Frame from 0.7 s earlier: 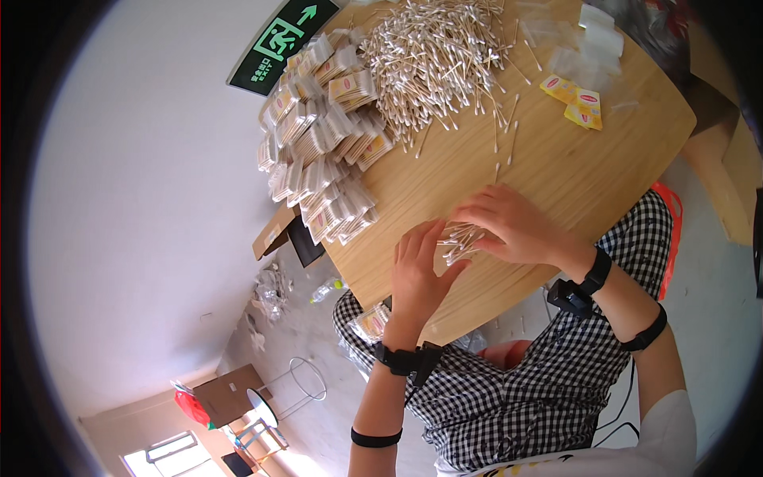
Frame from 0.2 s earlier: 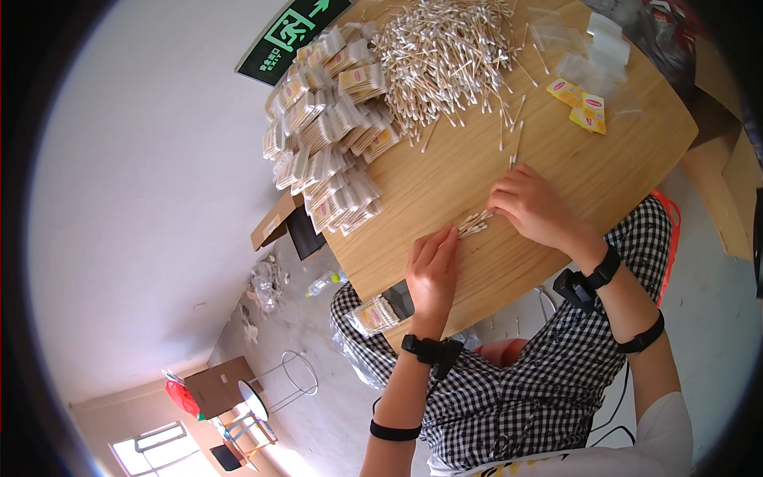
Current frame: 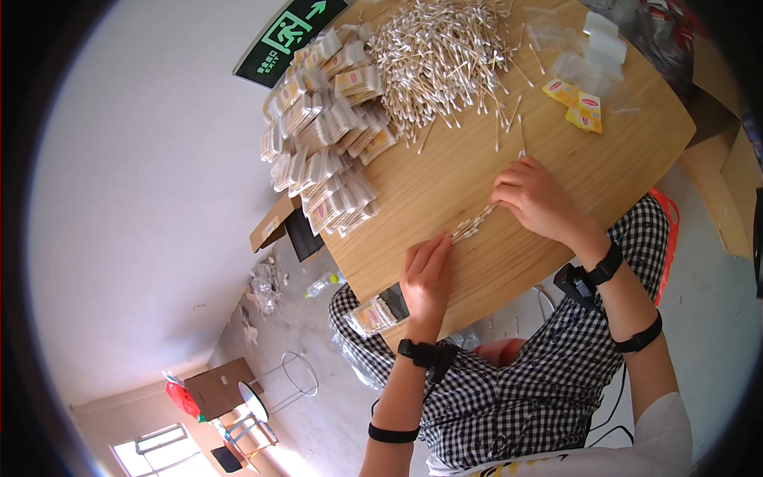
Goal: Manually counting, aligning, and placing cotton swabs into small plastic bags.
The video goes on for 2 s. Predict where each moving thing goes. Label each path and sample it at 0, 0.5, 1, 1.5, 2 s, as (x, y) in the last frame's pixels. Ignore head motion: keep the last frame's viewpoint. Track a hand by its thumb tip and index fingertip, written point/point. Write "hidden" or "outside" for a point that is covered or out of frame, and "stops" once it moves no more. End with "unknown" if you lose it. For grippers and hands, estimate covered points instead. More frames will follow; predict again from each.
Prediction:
small bunch of cotton swabs: (471, 225) (468, 237) (453, 240) (477, 224) (487, 228)
left hand: (444, 256)/(447, 238) (457, 254)/(455, 241) (439, 212)/(431, 195) (478, 244)/(452, 211) (508, 248)/(467, 213)
right hand: (504, 203)/(502, 204) (487, 221)/(471, 215) (467, 245)/(458, 231) (509, 150)/(518, 122) (522, 125)/(522, 119)

